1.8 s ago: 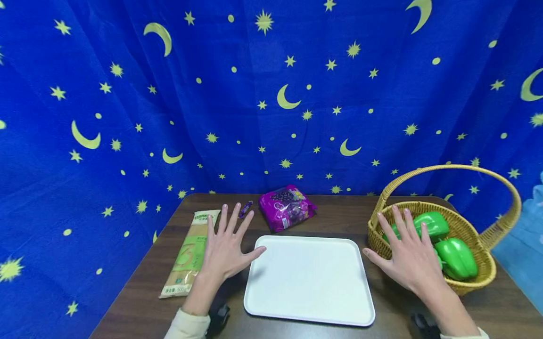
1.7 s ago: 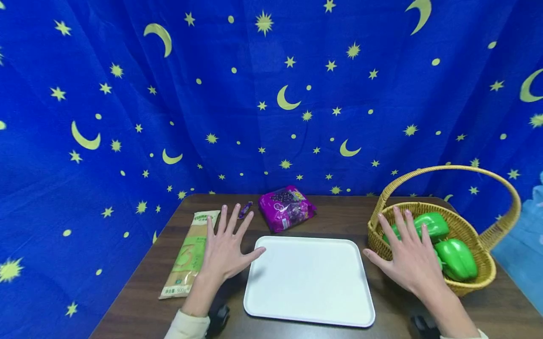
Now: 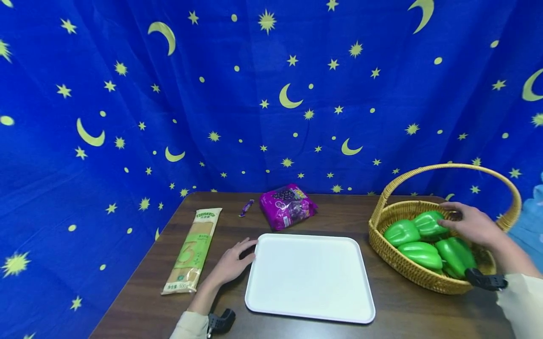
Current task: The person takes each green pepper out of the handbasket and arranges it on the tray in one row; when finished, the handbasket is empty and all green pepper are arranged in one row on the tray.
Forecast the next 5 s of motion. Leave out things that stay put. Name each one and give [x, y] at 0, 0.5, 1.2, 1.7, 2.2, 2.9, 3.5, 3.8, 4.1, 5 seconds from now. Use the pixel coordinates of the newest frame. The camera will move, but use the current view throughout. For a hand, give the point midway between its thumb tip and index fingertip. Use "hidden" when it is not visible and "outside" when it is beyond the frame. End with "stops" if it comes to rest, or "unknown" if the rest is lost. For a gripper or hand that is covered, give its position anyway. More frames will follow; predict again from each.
green bell pepper: [431, 225] [430, 224] [429, 226] [428, 226] [431, 221] [430, 223] [433, 219] [431, 218] [416, 224] [347, 246]
right hand: [436, 214] [429, 220] [427, 216] [429, 222] [426, 212] [422, 216] [429, 209] [426, 209] [409, 215] [340, 242]

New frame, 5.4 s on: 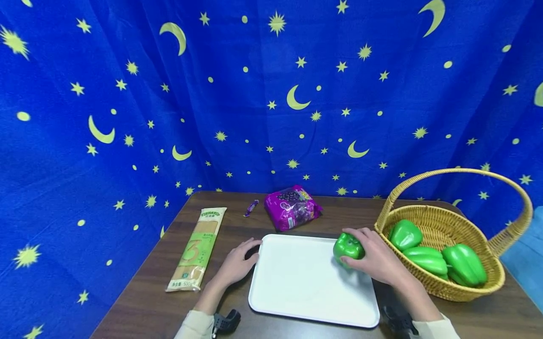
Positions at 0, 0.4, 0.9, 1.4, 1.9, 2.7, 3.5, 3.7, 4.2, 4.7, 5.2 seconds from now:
green bell pepper: [349, 250] [350, 250] [349, 250] [342, 252] [324, 244] [291, 234] [273, 233] stops
left hand: [258, 247] [258, 247] [258, 247] [258, 247] [258, 248] [257, 254] stops
right hand: [340, 245] [344, 243] [345, 248] [340, 250] [323, 242] [289, 233] [271, 230] [270, 229] [271, 227] [289, 216] [318, 216]

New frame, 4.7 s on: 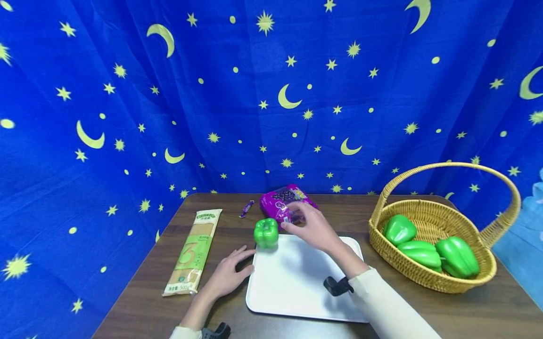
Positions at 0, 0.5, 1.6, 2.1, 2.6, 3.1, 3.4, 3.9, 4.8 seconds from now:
right hand: [283, 215] [312, 214] [403, 216] [405, 210] [394, 215] stops

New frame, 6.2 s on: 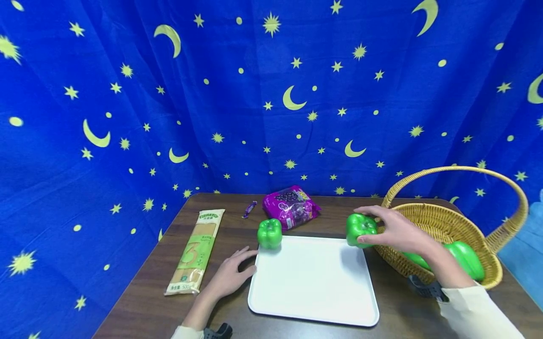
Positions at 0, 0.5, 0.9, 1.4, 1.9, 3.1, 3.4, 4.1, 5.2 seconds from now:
green bell pepper: [361, 230] [336, 230] [320, 230] [299, 233] [294, 233] stops
right hand: [354, 226] [328, 227] [312, 226] [293, 229] [288, 229] [328, 223] [349, 229] [406, 226] [416, 248]

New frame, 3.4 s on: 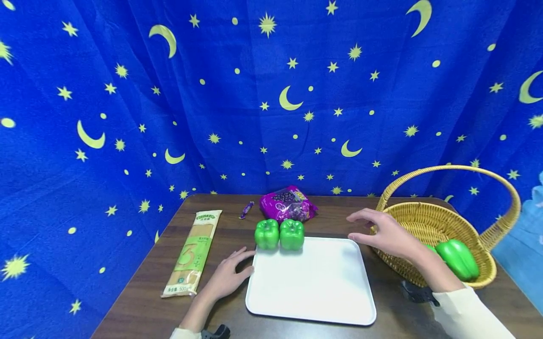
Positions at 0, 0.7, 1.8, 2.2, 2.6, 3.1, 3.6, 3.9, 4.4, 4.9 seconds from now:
green bell pepper: [420, 256] [420, 256] [418, 255] [419, 254] [419, 252] [409, 237] [410, 237] [410, 236] [411, 233] [404, 228]
right hand: [346, 228] [402, 225] [412, 246] [408, 242] [405, 243] [398, 229] [409, 233] [410, 234] [408, 227] [398, 225]

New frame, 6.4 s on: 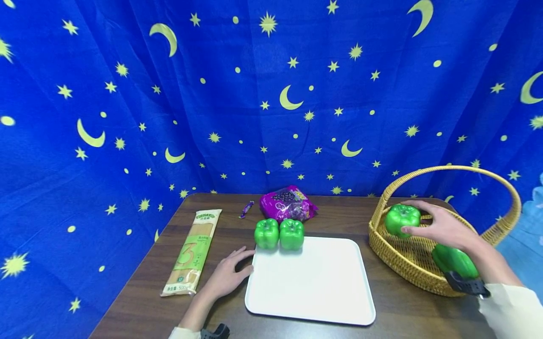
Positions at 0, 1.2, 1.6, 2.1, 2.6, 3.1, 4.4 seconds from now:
green bell pepper: [402, 220] [341, 235] [326, 235] [319, 235] stops
right hand: [400, 217] [338, 234] [324, 234] [317, 232] [317, 233] [321, 230] [422, 224]

